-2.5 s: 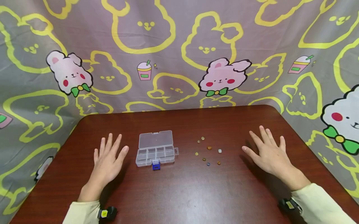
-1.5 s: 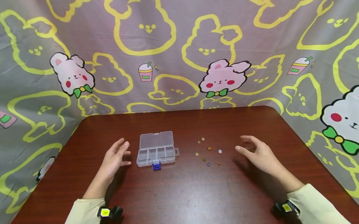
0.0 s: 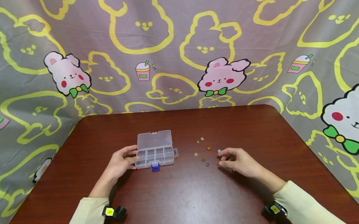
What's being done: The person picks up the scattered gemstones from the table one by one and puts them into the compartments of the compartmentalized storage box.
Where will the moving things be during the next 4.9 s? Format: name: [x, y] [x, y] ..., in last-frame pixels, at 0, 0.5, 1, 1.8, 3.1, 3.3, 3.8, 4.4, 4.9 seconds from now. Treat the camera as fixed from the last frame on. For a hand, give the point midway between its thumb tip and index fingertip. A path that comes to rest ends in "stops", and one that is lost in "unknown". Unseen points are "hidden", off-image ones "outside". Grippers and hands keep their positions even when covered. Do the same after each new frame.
small brown gemstone: [218, 164] [218, 164] [218, 164] [217, 163] [199, 154] [194, 153] [182, 151] [171, 149] [162, 150]
right hand: [219, 161] [218, 164] [218, 163] [218, 164] [200, 155] [195, 155] [183, 152] [170, 151] [161, 151]

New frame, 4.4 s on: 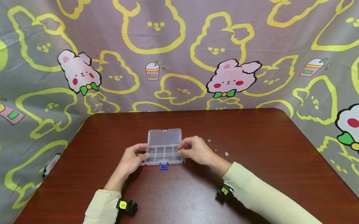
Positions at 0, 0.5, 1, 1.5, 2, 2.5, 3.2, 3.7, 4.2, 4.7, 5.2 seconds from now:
small brown gemstone: [178, 150] [169, 150] [161, 151] [152, 150] [150, 150] hidden hidden hidden [152, 153] stops
right hand: [178, 152] [168, 152] [160, 152] [152, 152] [148, 152] [149, 152] [167, 152] [186, 155] [202, 158] [218, 163] [227, 160]

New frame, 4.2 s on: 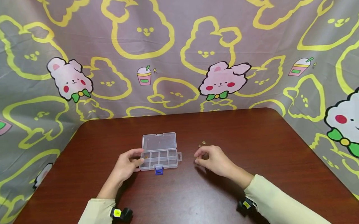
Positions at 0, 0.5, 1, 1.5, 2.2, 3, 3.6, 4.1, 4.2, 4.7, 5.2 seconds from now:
pale white gemstone: [221, 155] [221, 155] [221, 155] [221, 155] [221, 154] [221, 154] [215, 153] [208, 152] [206, 152] [197, 149] [187, 148]
right hand: [196, 161] [213, 165] [221, 161] [223, 157] [220, 156] [220, 156] [214, 155] [207, 153] [205, 152] [196, 150] [186, 149]

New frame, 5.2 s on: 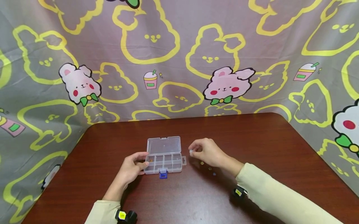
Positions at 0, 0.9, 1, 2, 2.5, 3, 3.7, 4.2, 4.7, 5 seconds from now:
pale white gemstone: [191, 152] [175, 153] [174, 153] [160, 157] [158, 156] [159, 158] stops
right hand: [190, 153] [173, 154] [171, 155] [159, 158] [157, 158] [157, 158] [173, 155] [191, 155] [205, 156] [211, 158]

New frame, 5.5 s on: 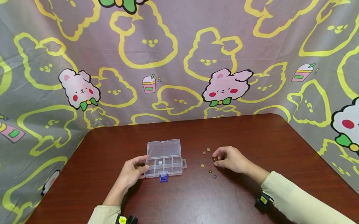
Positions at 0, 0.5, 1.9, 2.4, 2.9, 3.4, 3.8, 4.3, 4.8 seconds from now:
amber orange gemstone: [215, 159] [215, 159] [215, 158] [212, 161] [205, 163] [197, 165] [193, 163] [186, 161] [179, 158]
right hand: [214, 162] [214, 161] [215, 160] [213, 163] [205, 165] [198, 167] [192, 165] [184, 164] [178, 161]

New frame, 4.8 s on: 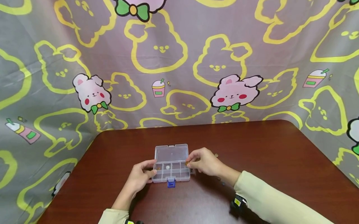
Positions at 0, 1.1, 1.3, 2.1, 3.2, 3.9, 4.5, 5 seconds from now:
amber orange gemstone: [187, 163] hidden hidden [175, 167] stops

